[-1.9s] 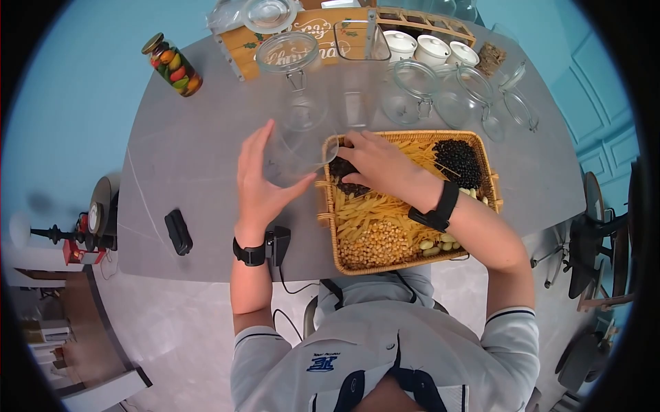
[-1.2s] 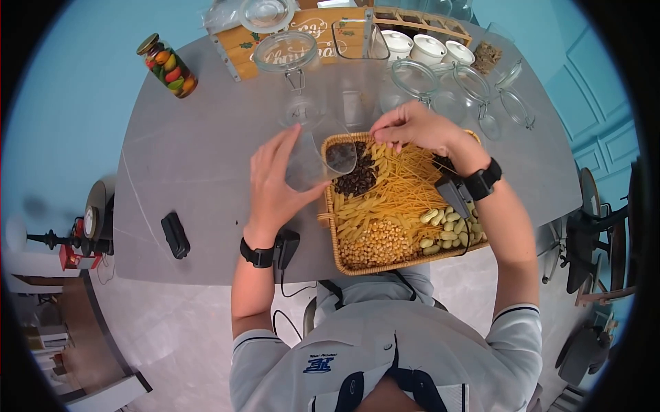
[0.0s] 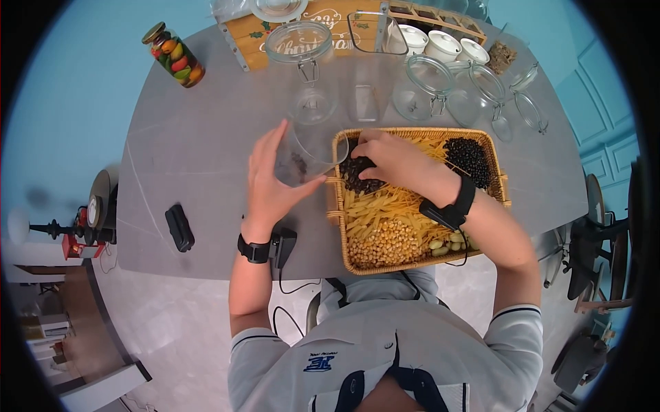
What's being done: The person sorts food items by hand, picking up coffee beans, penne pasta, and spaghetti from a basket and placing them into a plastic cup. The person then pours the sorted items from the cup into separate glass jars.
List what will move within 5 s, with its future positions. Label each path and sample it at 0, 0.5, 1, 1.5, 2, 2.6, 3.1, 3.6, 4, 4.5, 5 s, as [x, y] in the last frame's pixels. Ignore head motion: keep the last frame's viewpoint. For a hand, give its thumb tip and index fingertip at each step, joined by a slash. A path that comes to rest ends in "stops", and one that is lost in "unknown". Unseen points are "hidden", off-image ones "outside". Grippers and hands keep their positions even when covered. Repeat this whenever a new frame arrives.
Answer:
pinch of coffee beans: [358, 165] [373, 125] [307, 168] hidden hidden hidden hidden hidden hidden hidden hidden
pinch of coffee beans: hidden hidden hidden [361, 164] [363, 123] [330, 138] hidden hidden hidden hidden hidden
pinch of coffee beans: hidden hidden hidden hidden hidden hidden [347, 152] [356, 148] [328, 137] hidden hidden
left hand: [317, 176]/[286, 120] [324, 183]/[293, 125] [326, 183]/[296, 126] [317, 176]/[283, 124] [323, 180]/[293, 125] [324, 182]/[292, 126] [315, 170]/[269, 122] [317, 173]/[276, 122] [325, 181]/[291, 125] unknown
right hand: [364, 174]/[358, 157] [377, 131]/[372, 125] [330, 150]/[319, 141] [364, 172]/[359, 156] [365, 133]/[361, 124] [336, 137]/[325, 133] [348, 160]/[344, 146] [358, 152]/[355, 143] [333, 144]/[327, 134] [331, 143]/[321, 140] [362, 136]/[354, 128]

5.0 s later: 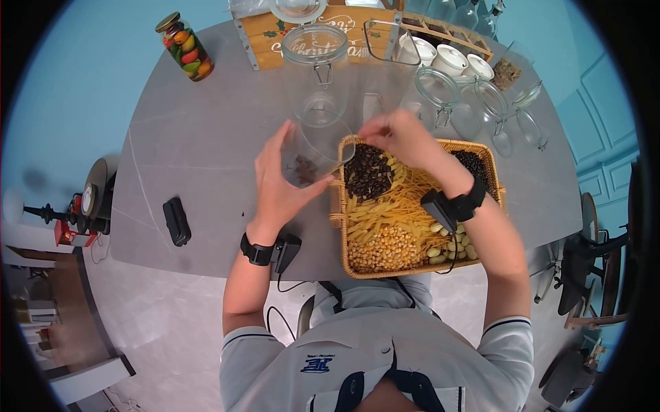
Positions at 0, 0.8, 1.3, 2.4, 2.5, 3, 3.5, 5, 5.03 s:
pinch of coffee beans: hidden [370, 133] [330, 150] hidden hidden hidden hidden hidden hidden
pinch of coffee beans: hidden hidden hidden [362, 178] [364, 176] [377, 132] [326, 151] hidden hidden
right hand: [369, 141]/[362, 133] [370, 139]/[369, 134] [331, 149]/[324, 140] [363, 186]/[360, 170] [366, 184]/[359, 172] [377, 143]/[373, 134] [332, 154]/[325, 142] [337, 149]/[331, 134] [336, 151]/[328, 136]

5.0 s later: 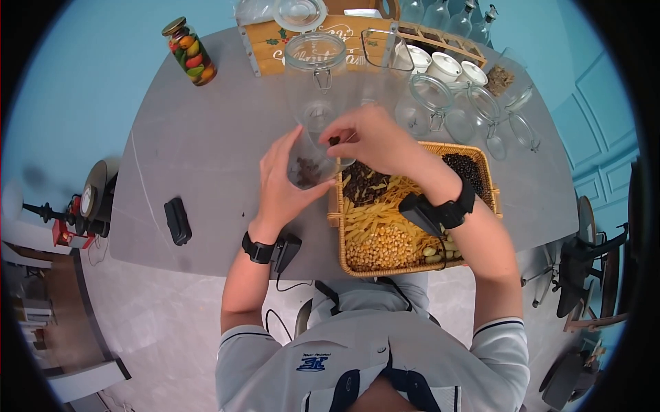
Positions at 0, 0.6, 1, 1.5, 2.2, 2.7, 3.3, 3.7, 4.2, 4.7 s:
pinch of coffee beans: hidden hidden [350, 163] [368, 144] [333, 149] hidden hidden hidden hidden hidden
pinch of coffee beans: hidden hidden hidden hidden hidden hidden [366, 157] [337, 146] hidden hidden
right hand: [334, 151]/[327, 137] [360, 141]/[358, 132] [344, 174]/[344, 157] [366, 151]/[364, 144] [336, 157]/[327, 147] [364, 158]/[362, 145] [369, 161]/[365, 154] [339, 153]/[338, 144] [361, 131]/[356, 124] [361, 189]/[356, 168]

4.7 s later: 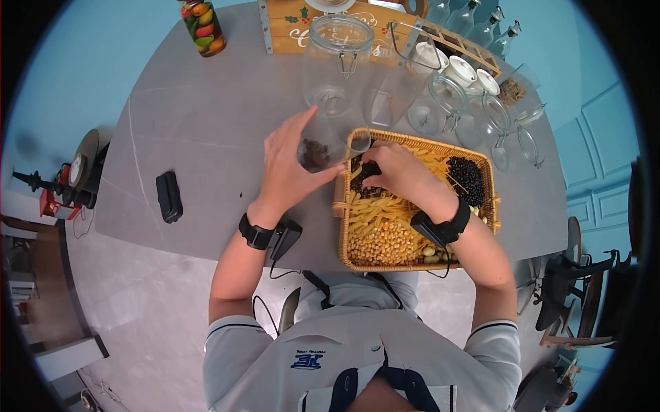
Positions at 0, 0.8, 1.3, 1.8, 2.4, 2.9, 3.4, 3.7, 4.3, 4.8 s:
pinch of coffee beans: [368, 170] [373, 124] hidden hidden hidden hidden hidden hidden hidden hidden
pinch of coffee beans: hidden hidden hidden hidden [366, 151] [384, 122] [345, 135] hidden hidden hidden
pinch of coffee beans: hidden hidden hidden hidden hidden hidden hidden hidden [368, 172] [385, 121]
right hand: [368, 180]/[366, 159] [372, 136]/[370, 123] [348, 140]/[338, 130] [374, 139]/[368, 131] [357, 158]/[356, 148] [386, 125]/[380, 121] [353, 139]/[341, 130] [370, 118]/[362, 112] [369, 181]/[365, 169] [383, 131]/[381, 122]

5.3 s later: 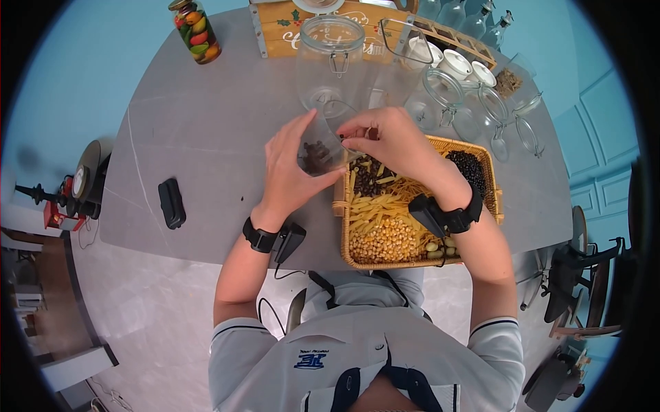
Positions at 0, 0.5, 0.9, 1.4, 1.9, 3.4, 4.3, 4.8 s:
pinch of coffee beans: hidden hidden [359, 154] [363, 150] [360, 119] hidden hidden hidden
right hand: [347, 144]/[343, 131] [359, 150]/[363, 142] [351, 162]/[357, 149] [355, 159]/[352, 149] [364, 126]/[362, 114] [382, 156]/[381, 146] [386, 143]/[385, 135] [381, 180]/[383, 166]

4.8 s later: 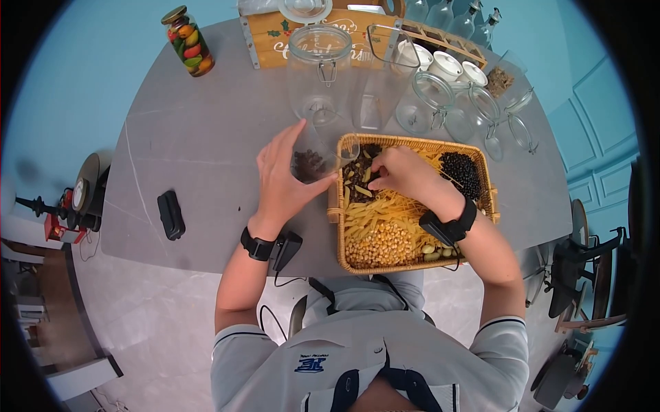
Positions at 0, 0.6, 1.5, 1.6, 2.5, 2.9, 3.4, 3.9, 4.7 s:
pinch of coffee beans: [373, 177] [365, 127] hidden hidden hidden hidden hidden hidden hidden
pinch of coffee beans: hidden hidden hidden hidden [338, 133] [322, 138] hidden hidden hidden
right hand: [374, 186]/[376, 172] [366, 141]/[364, 131] [381, 156]/[374, 154] [379, 157]/[373, 156] [342, 137]/[334, 131] [328, 141]/[320, 130] [357, 146]/[352, 141] [350, 170]/[347, 158] [349, 166]/[349, 156]

